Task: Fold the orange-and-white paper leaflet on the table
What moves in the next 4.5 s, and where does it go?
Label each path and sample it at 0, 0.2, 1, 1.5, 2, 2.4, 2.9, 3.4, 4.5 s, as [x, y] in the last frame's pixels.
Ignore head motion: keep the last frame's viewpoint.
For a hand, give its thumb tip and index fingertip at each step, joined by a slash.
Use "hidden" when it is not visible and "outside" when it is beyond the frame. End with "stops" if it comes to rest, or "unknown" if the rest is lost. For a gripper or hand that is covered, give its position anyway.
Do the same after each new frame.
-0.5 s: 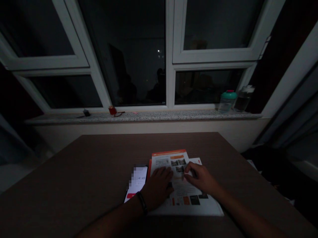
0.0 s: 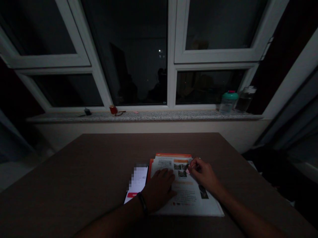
left hand: [176, 194]/[177, 179] [176, 194]/[177, 178] [180, 201]/[183, 182] [174, 195]/[182, 171] [175, 195]/[186, 180] [175, 196]/[184, 178] [177, 194]/[184, 179] [175, 187]/[178, 174] [174, 189]/[174, 174]
right hand: [189, 168]/[191, 169] [189, 167]/[190, 169] [185, 168]/[188, 170] [186, 167]/[187, 169] [186, 168]/[186, 170] [189, 165]/[191, 166] [191, 175]/[188, 174] [183, 177]/[181, 175] [185, 178]/[181, 174]

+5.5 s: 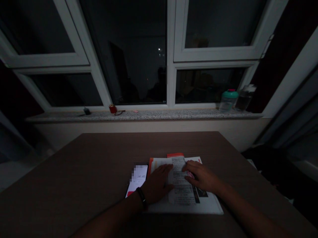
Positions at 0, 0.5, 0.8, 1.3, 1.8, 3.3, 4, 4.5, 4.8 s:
left hand: [172, 187]/[174, 167] [172, 188]/[175, 167] [172, 188]/[176, 170] [172, 189]/[176, 173] [172, 188]/[177, 173] [172, 188]/[177, 174] [173, 189]/[178, 176] [174, 187]/[177, 175] [172, 186]/[173, 176]
right hand: [187, 178]/[184, 174] [187, 178]/[184, 174] [187, 178]/[184, 174] [187, 178]/[184, 174] [190, 171]/[190, 171] [188, 173]/[184, 167] [188, 171]/[184, 168] [188, 172]/[183, 168] [186, 174]/[181, 170]

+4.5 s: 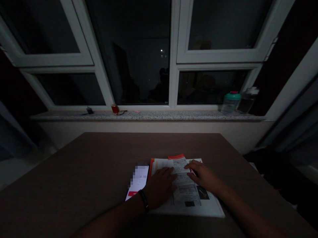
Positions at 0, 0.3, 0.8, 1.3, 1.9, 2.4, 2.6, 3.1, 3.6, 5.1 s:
orange-and-white paper leaflet: [182, 179] [178, 179] [176, 178] [176, 178] [173, 174] stops
small pink utility knife: [192, 172] [189, 173] [188, 171] [188, 173] [186, 169] [187, 169] [187, 170] [186, 176] [185, 171] [183, 174]
left hand: [175, 188]/[178, 176] [173, 187]/[174, 177] [173, 188]/[173, 178] [175, 189]/[177, 176] [175, 188]/[175, 177] [177, 191]/[179, 177] [177, 192]/[179, 177] [178, 192]/[179, 177] [177, 194]/[179, 177] [179, 205]/[179, 177]
right hand: [189, 174]/[185, 170] [187, 175]/[182, 171] [186, 173]/[182, 168] [187, 179]/[182, 170] [185, 170]/[186, 172] [184, 170]/[186, 171] [183, 173]/[185, 170] [185, 183]/[184, 175] [186, 173]/[185, 171] [183, 177]/[185, 175]

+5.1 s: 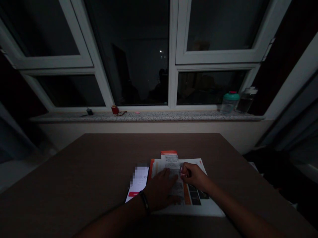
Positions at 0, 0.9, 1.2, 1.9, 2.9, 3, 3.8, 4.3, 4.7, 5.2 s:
small pink utility knife: [183, 174] [183, 174] [182, 176] [184, 178] [182, 174] [182, 175] [182, 178] [182, 176] [182, 180] [182, 175]
left hand: [180, 205]/[179, 177] [178, 204]/[178, 177] [180, 202]/[178, 176] [178, 197]/[177, 174] [176, 193]/[175, 171] [176, 193]/[175, 171] [177, 193]/[176, 173] [171, 187]/[176, 175] [162, 191]/[175, 177] [160, 193]/[174, 177]
right hand: [183, 177]/[185, 175] [183, 178]/[185, 176] [184, 179]/[184, 178] [184, 182]/[185, 180] [181, 177]/[182, 176] [182, 178]/[183, 177] [183, 182]/[184, 180] [183, 180]/[183, 178] [183, 185]/[184, 183] [183, 178]/[183, 176]

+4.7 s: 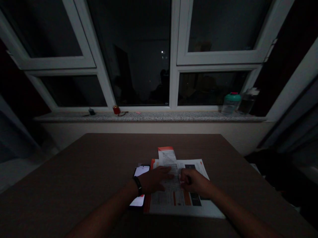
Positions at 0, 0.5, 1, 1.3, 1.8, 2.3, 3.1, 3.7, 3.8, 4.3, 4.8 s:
orange-and-white paper leaflet: [170, 169] [170, 169] [170, 169] [170, 169] [170, 171] [170, 173] [171, 176] stops
small pink utility knife: [182, 181] [183, 175] [182, 183] [183, 173] [182, 177] [180, 180] [180, 181] [183, 181] [183, 183] [185, 182] [185, 182]
left hand: [162, 192]/[175, 177] [160, 193]/[174, 178] [171, 188]/[177, 177] [172, 188]/[178, 177] [175, 193]/[179, 180] [176, 194]/[180, 184] [177, 201]/[181, 187] [176, 198]/[180, 187] stops
right hand: [184, 186]/[184, 183] [183, 178]/[184, 177] [184, 187]/[184, 185] [183, 176]/[183, 174] [183, 181]/[183, 179] [182, 184]/[183, 182] [183, 185]/[184, 184] [185, 184]/[184, 183] [185, 186]/[185, 185] [187, 184]/[180, 182] [187, 186]/[181, 186]

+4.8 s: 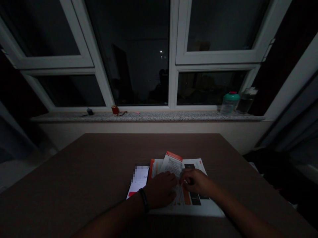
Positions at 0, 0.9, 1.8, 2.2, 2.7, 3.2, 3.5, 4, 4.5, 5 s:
orange-and-white paper leaflet: [170, 176] [170, 176] [170, 177] [169, 177] [169, 178] [169, 176] [169, 178] [168, 178] [169, 185] [168, 186]
small pink utility knife: [185, 181] [182, 175] [182, 179] [182, 175] [184, 171] [182, 178] [184, 171] [183, 173] [183, 178] [183, 176]
left hand: [174, 197]/[178, 187] [175, 196]/[181, 186] [174, 199]/[178, 190] [173, 198]/[179, 189] [174, 197]/[178, 190] [174, 193]/[178, 188] [174, 193]/[178, 187] [177, 198]/[182, 182] [177, 204]/[182, 188] [177, 196]/[179, 186]
right hand: [187, 185]/[180, 185] [184, 182]/[186, 182] [183, 181]/[185, 181] [183, 177]/[186, 177] [185, 173]/[187, 173] [183, 180]/[184, 180] [184, 173]/[186, 173] [184, 174]/[184, 173] [185, 179]/[183, 177] [184, 176]/[182, 177]

